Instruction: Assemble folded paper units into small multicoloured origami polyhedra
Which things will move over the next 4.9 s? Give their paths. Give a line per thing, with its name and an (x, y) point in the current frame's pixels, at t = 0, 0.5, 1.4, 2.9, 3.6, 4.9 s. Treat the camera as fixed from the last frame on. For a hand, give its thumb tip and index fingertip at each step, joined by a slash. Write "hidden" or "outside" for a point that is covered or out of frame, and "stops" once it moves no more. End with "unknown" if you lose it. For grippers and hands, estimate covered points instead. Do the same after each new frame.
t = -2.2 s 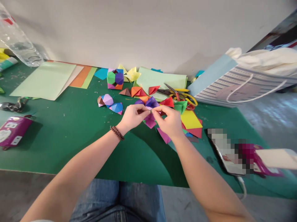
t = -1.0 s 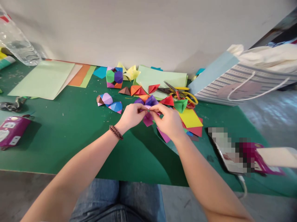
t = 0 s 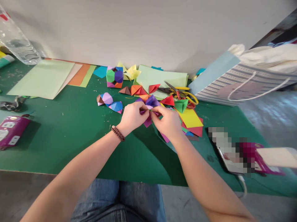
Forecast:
green and magenta origami module: (148, 116) (151, 115) (152, 108) (151, 106) (151, 107) (157, 106)
left hand: (145, 112)/(147, 114) (149, 107)/(150, 109) (146, 108)/(142, 117) (146, 107)/(141, 115) (146, 105)/(144, 112) (157, 113)/(151, 114)
right hand: (151, 113)/(149, 113) (155, 110)/(151, 110) (153, 112)/(151, 103) (151, 110)/(157, 119) (159, 101)/(153, 101) (155, 106)/(153, 107)

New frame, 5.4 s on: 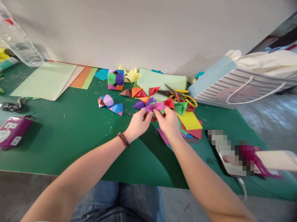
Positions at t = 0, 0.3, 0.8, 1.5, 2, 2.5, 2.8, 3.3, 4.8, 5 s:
green and magenta origami module: (155, 108) (152, 108) (152, 108) (154, 108) (158, 108) (156, 109) (154, 103) (148, 103) (101, 111) (100, 110)
left hand: (152, 113)/(150, 119) (149, 113)/(149, 118) (149, 108)/(146, 115) (149, 107)/(147, 110) (155, 111)/(151, 115) (148, 106)/(146, 110) (145, 101)/(147, 104) (152, 111)/(145, 93) (105, 115)/(101, 101) (105, 112)/(103, 99)
right hand: (153, 109)/(154, 112) (153, 111)/(153, 113) (158, 109)/(152, 103) (164, 108)/(162, 95) (166, 101)/(163, 101) (163, 105)/(160, 98) (160, 106)/(160, 99) (155, 107)/(155, 105) (154, 106)/(149, 106) (154, 107)/(149, 106)

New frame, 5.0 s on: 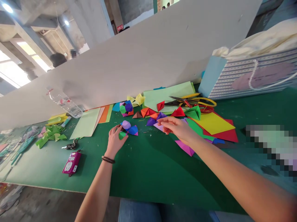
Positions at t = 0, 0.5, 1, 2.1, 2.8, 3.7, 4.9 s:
magenta folded paper unit: (185, 147) (185, 147) (185, 147) (185, 147) (172, 140) (157, 142) (160, 137)
orange folded paper unit: (145, 112) (145, 112) (145, 112) (145, 112) (145, 112) (144, 115) (166, 116)
left hand: (126, 135)/(123, 126) (131, 133)/(125, 124) (136, 134)/(129, 120) (157, 145)/(160, 145) (155, 141)/(158, 136) (151, 140)/(155, 138) (151, 136)/(152, 131)
right hand: (159, 123)/(158, 123) (160, 123)/(158, 123) (171, 113)/(169, 112) (165, 119)/(165, 119) (172, 142)/(169, 138) (146, 115)/(142, 113) (166, 117)/(170, 116)

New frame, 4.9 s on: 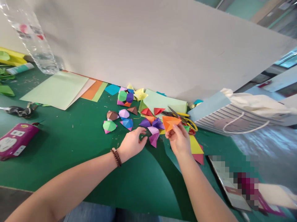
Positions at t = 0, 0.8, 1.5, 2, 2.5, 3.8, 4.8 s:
orange folded paper unit: (170, 123) (180, 123) (178, 124) (179, 123) (170, 131) (155, 139) (154, 141)
purple folded paper unit: (145, 123) hidden hidden (149, 118) (151, 132) (154, 131) (148, 136)
left hand: (145, 138)/(147, 132) (146, 124)/(148, 123) (147, 127)/(149, 125) (151, 121)/(149, 119) (151, 132)/(156, 128) (151, 138)/(154, 138) (151, 138)/(150, 140)
right hand: (173, 125)/(173, 125) (182, 125)/(181, 125) (180, 125)/(180, 127) (181, 126)/(181, 127) (168, 129)/(167, 126) (158, 136)/(155, 130) (158, 136)/(153, 132)

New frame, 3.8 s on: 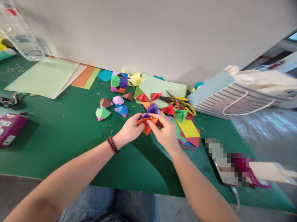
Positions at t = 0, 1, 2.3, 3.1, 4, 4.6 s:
orange folded paper unit: (147, 125) (146, 127) (145, 125) (142, 119) (146, 123) (147, 125)
purple folded paper unit: (147, 117) (141, 122) (148, 132) (149, 128) (145, 129) (143, 131)
left hand: (143, 124)/(147, 123) (143, 123)/(142, 125) (143, 121)/(140, 125) (137, 114)/(137, 118) (143, 119)/(140, 121) (145, 121)/(147, 117)
right hand: (150, 121)/(148, 115) (150, 121)/(145, 118) (148, 123)/(146, 120) (148, 123)/(149, 128) (145, 126)/(150, 134) (151, 120)/(150, 116)

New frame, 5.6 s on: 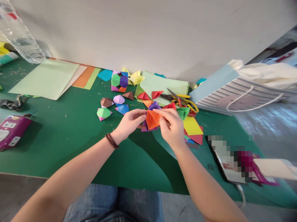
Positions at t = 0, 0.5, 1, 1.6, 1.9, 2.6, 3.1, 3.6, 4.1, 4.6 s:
orange folded paper unit: (153, 120) (156, 117) (150, 122) (149, 126) (147, 126) stops
purple folded paper unit: (147, 124) (150, 125) (153, 130) (145, 126) (143, 126) (147, 134) (150, 130) stops
left hand: (146, 116)/(150, 114) (146, 117)/(149, 115) (149, 121)/(148, 118) (145, 126)/(149, 123) (144, 126)/(147, 121) (143, 125)/(143, 124) (143, 121)/(139, 122) (144, 120)/(143, 122) (145, 119)/(147, 121) (144, 120)/(148, 120)
right hand: (161, 116)/(153, 110) (158, 114)/(159, 114) (152, 117)/(152, 114) (150, 121)/(148, 119) (148, 122)/(146, 119) (148, 122)/(146, 115) (149, 120)/(149, 120) stops

